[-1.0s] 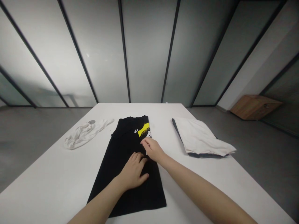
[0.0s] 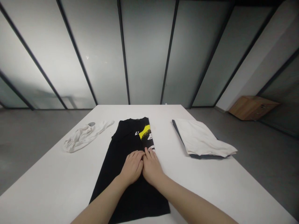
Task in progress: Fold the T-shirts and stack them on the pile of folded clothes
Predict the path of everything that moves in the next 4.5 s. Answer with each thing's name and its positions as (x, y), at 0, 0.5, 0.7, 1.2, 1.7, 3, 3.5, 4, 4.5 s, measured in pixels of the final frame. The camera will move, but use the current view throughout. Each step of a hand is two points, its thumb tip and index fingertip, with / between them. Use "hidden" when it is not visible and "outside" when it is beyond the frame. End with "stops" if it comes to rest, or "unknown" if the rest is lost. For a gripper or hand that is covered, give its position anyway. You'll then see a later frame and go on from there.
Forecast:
black T-shirt with yellow and white print: (131, 156) (131, 156) (130, 156) (131, 156) (131, 156) (130, 163) stops
left hand: (140, 160)/(145, 155) (150, 141)/(151, 139) (151, 140)/(151, 134) (151, 139)/(150, 133) (149, 139)/(150, 137) (160, 174)/(153, 159) stops
right hand: (143, 162)/(141, 152) (139, 168)/(142, 154) (138, 173)/(141, 157) (149, 206)/(140, 201) outside/(140, 205) (143, 138)/(144, 131) (143, 129)/(144, 124) (145, 127)/(146, 123) unknown

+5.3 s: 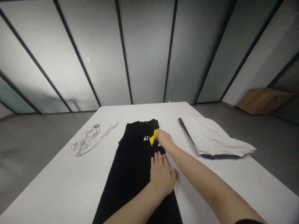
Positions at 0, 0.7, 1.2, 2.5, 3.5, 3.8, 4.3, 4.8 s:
black T-shirt with yellow and white print: (141, 162) (151, 152) (154, 151) (155, 152) (147, 157) (148, 157) (153, 155) (152, 155)
left hand: (175, 170)/(164, 155) (151, 169)/(149, 158) (130, 143)/(130, 139) (134, 136)/(134, 133) (123, 136)/(118, 136) (123, 139)/(123, 135) (136, 133)/(136, 131) (136, 135)/(136, 135)
right hand: (160, 133)/(158, 131) (157, 147)/(156, 138) (165, 178)/(159, 158) (135, 203)/(133, 197) (141, 223)/(132, 220) (152, 209)/(139, 212) (174, 196)/(167, 203) (167, 199)/(159, 196)

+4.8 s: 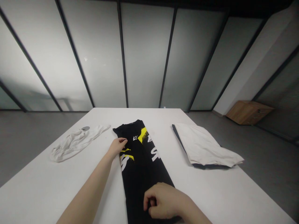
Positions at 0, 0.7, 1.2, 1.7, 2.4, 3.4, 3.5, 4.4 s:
left hand: (127, 140)/(127, 140) (119, 143)/(116, 144) (131, 139)/(131, 135) (136, 145)/(136, 137) (136, 147)/(138, 149) (135, 150)/(139, 150) (136, 150)/(139, 152) (143, 152)/(137, 147)
right hand: (154, 215)/(145, 211) (146, 221)/(136, 219) (159, 220)/(149, 219) outside (153, 212)/(146, 212) (157, 218)/(150, 214) (159, 219)/(152, 220) (153, 193)/(149, 188)

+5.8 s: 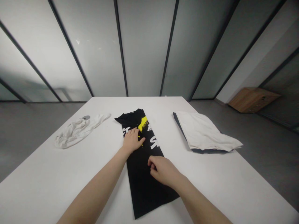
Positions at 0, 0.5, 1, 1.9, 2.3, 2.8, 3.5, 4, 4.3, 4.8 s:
left hand: (143, 138)/(140, 131) (140, 136)/(140, 134) (139, 135)/(139, 138) (133, 131)/(134, 130) (136, 133)/(135, 129) (136, 134)/(135, 128) (132, 132)/(133, 126) (132, 132)/(133, 126) (131, 132)/(132, 127) (138, 133)/(133, 127)
right hand: (155, 170)/(149, 168) (155, 171)/(150, 169) (155, 170)/(150, 168) (145, 173)/(149, 175) (133, 193)/(131, 167) (133, 161)/(133, 154) (127, 194)/(125, 165) (127, 208)/(119, 180) (131, 213)/(123, 181) (160, 163)/(157, 149)

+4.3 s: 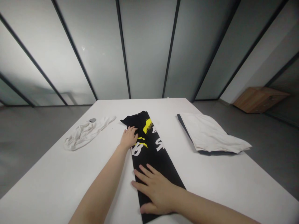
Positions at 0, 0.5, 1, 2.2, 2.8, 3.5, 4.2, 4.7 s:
left hand: (137, 134)/(137, 129) (143, 135)/(138, 129) (143, 135)/(137, 128) (145, 132)/(139, 126) (153, 161)/(147, 152) (164, 202)/(164, 191) (142, 128)/(135, 129) (147, 128)/(139, 124)
right hand: (141, 214)/(131, 182) (167, 165)/(163, 151) (175, 189)/(160, 169) (163, 209)/(159, 202) (173, 184)/(166, 181) (166, 173)/(162, 168) (165, 170)/(160, 162) (159, 185)/(151, 178)

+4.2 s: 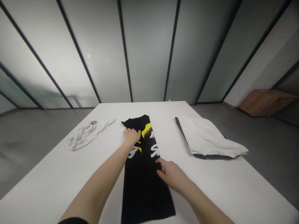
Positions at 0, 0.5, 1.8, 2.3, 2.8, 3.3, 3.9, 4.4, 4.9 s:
black T-shirt with yellow and white print: (143, 157) (140, 156) (139, 155) (128, 156) (125, 157) (126, 159) (125, 161) (123, 164) (120, 165)
left hand: (139, 131)/(132, 131) (144, 131)/(137, 127) (144, 131)/(138, 126) (143, 134)/(140, 128) (143, 137)/(141, 130) (140, 141)/(134, 135) (139, 151)/(137, 140) (132, 160)/(128, 149) (131, 156)/(127, 152)
right hand: (159, 172)/(155, 164) (152, 186)/(145, 180) (148, 190)/(143, 177) (107, 217)/(101, 204) (155, 132)/(157, 129) (157, 124)/(159, 119) (170, 138)/(167, 136) (165, 139)/(164, 134) (164, 142)/(164, 137)

